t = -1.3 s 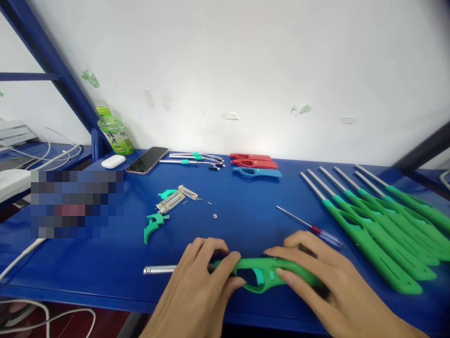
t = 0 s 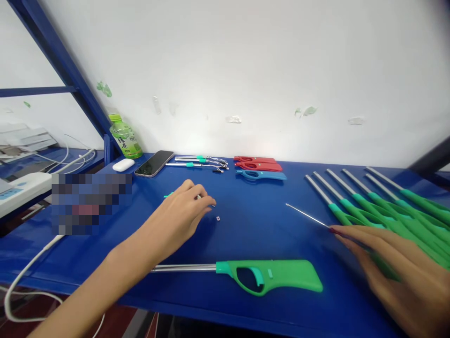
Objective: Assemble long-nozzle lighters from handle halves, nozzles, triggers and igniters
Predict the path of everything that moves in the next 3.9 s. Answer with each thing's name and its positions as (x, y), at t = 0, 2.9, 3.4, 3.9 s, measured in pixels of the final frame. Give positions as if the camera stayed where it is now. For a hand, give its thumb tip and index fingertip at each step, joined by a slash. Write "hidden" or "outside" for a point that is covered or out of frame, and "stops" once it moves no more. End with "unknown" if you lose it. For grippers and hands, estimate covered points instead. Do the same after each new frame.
green long-nozzle lighter: (259, 275) (259, 275) (261, 284) (262, 285)
screwdriver with red and purple handle: (328, 226) hidden (404, 257) (403, 260)
tiny screw: (214, 205) (300, 256) (316, 267) (316, 268)
left hand: (207, 208)/(213, 207) (293, 254)/(308, 253) (303, 264)/(320, 270) (306, 266)/(322, 272)

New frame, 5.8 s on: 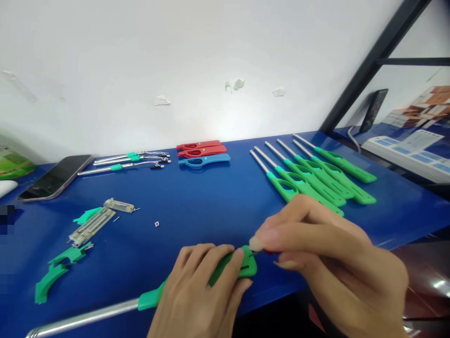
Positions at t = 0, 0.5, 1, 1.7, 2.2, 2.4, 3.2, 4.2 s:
green long-nozzle lighter: (217, 272) (187, 279) (165, 298) (168, 298) (162, 299) (166, 296) (165, 304) (165, 302)
screwdriver with red and purple handle: (267, 250) (234, 250) (219, 243) (218, 254) (221, 241) (224, 240) (210, 246) (222, 251)
left hand: (240, 275)/(246, 254) (224, 268)/(233, 246) (214, 269)/(223, 245) stops
right hand: (272, 250)/(253, 241) (244, 247)/(233, 245) (230, 240)/(198, 226) (218, 257)/(199, 233) (235, 229)/(202, 215) (219, 240)/(209, 223) (206, 248)/(187, 229) (238, 233)/(203, 223)

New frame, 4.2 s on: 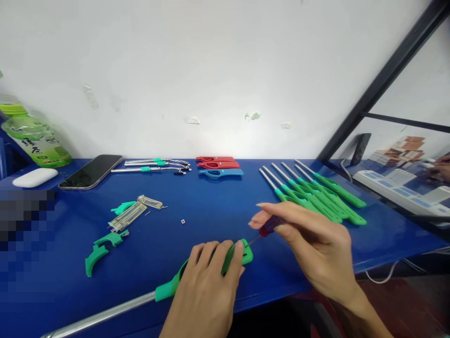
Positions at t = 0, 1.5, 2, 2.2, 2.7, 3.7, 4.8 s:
green long-nozzle lighter: (225, 262) (226, 266) (285, 231) (286, 222) (292, 221) stops
screwdriver with red and purple handle: (264, 230) (328, 219) (305, 235) (298, 240) (281, 252) (271, 219) (271, 222)
blue handle half: (221, 172) (221, 172) (221, 172) (221, 172) (225, 171) (216, 196) (213, 217)
blue handle half: (221, 175) (221, 175) (221, 175) (221, 175) (224, 173) (216, 199) (197, 185)
left hand: (234, 264)/(243, 244) (232, 270)/(248, 250) (357, 311)/(354, 296) (332, 283)/(330, 270) (217, 177)/(216, 164) (192, 211)/(194, 204) (176, 177)/(171, 170)
right hand: (271, 223)/(258, 206) (345, 206)/(360, 194) unknown

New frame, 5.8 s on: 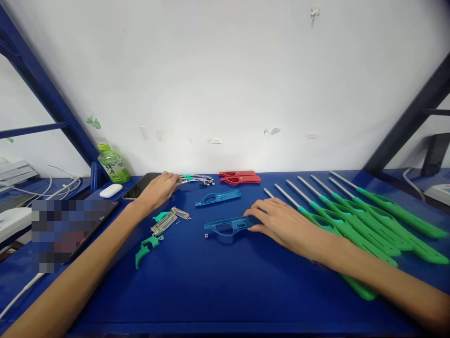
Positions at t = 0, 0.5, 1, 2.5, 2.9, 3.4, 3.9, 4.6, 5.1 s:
blue handle half: (232, 226) (248, 291) (252, 295) (250, 291) (251, 292) (250, 292) (250, 291) (244, 288) (245, 289)
metal nozzle with green collar and wires: (183, 182) (170, 205) (206, 288) (196, 285) (198, 286) (192, 284) stops
left hand: (183, 191)/(182, 182) (165, 213)/(171, 204) (184, 299)/(206, 289) (167, 296)/(211, 283) (170, 294)/(216, 283) (173, 297)/(210, 278) (164, 296)/(209, 279) (174, 290)/(193, 261) (146, 237)/(146, 234)
right hand: (249, 228)/(244, 221) (274, 292)/(259, 272) (284, 300)/(264, 273) (283, 298)/(263, 271) (282, 298)/(262, 269) (280, 297)/(262, 271) (269, 293)/(262, 282) (261, 288)/(262, 292) (262, 288)/(262, 291)

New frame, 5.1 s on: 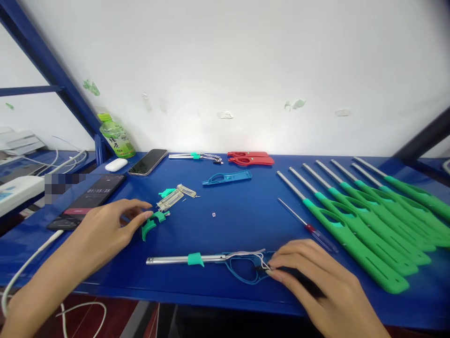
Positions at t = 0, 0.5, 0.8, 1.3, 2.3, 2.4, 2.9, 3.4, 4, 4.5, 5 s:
blue handle half: (257, 269) (258, 269) (259, 270) (261, 274) stops
metal nozzle with green collar and wires: (200, 259) (200, 259) (200, 259) (177, 263) (176, 262) (176, 262) (184, 259) (186, 257) (188, 255) (188, 247) (186, 247)
green plastic trigger: (159, 217) (156, 210) (234, 261) (251, 268) (253, 268) (253, 267) (253, 268) (255, 269) (254, 268) stops
left hand: (151, 210)/(150, 208) (145, 209)/(146, 212) (209, 256)/(217, 258) (226, 265)/(237, 267) (228, 261)/(240, 263) (229, 259)/(240, 261) (233, 261)/(239, 263) (236, 260)/(242, 262) (229, 259)/(241, 261) (215, 260)/(241, 254) (211, 260)/(241, 253)
right hand: (273, 269)/(272, 271) (274, 268)/(272, 272) (273, 266)/(271, 269) (274, 269)/(272, 275) (279, 268)/(271, 274) (280, 267)/(273, 274) (282, 268)/(273, 275) (279, 269)/(275, 277) (279, 271)/(276, 279) (279, 275)/(274, 277) (279, 276)/(274, 277)

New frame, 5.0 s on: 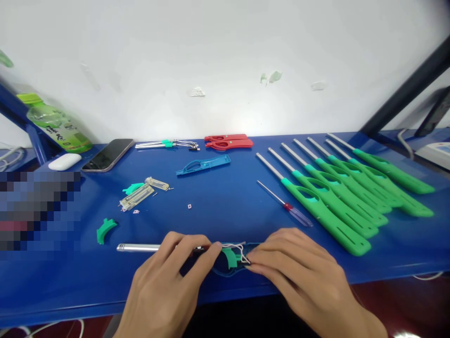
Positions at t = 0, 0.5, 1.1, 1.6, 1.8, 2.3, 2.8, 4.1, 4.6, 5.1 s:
blue handle half: (240, 265) (241, 264) (240, 264) (240, 264) (241, 264) (243, 264) (244, 265) (242, 257) (241, 254) (243, 259)
metal nozzle with green collar and wires: (157, 248) (157, 248) (156, 248) (158, 248) (158, 248) (160, 248) (160, 249) (162, 254) stops
left hand: (186, 257)/(218, 244) (181, 260)/(217, 243) (189, 258)/(219, 243) (190, 257)/(217, 246) (192, 259)/(220, 248) (219, 262)/(225, 251) (219, 263)/(225, 253) (219, 260)/(232, 246) (210, 260)/(234, 249) (210, 260)/(234, 250)
right hand: (257, 263)/(251, 264) (255, 261)/(250, 263) (256, 260)/(249, 262) (256, 259)/(249, 261) (256, 261)/(249, 261) (255, 268)/(247, 263) (255, 270)/(249, 264) (250, 259)/(244, 259) (249, 252)/(246, 261) (248, 256)/(246, 258)

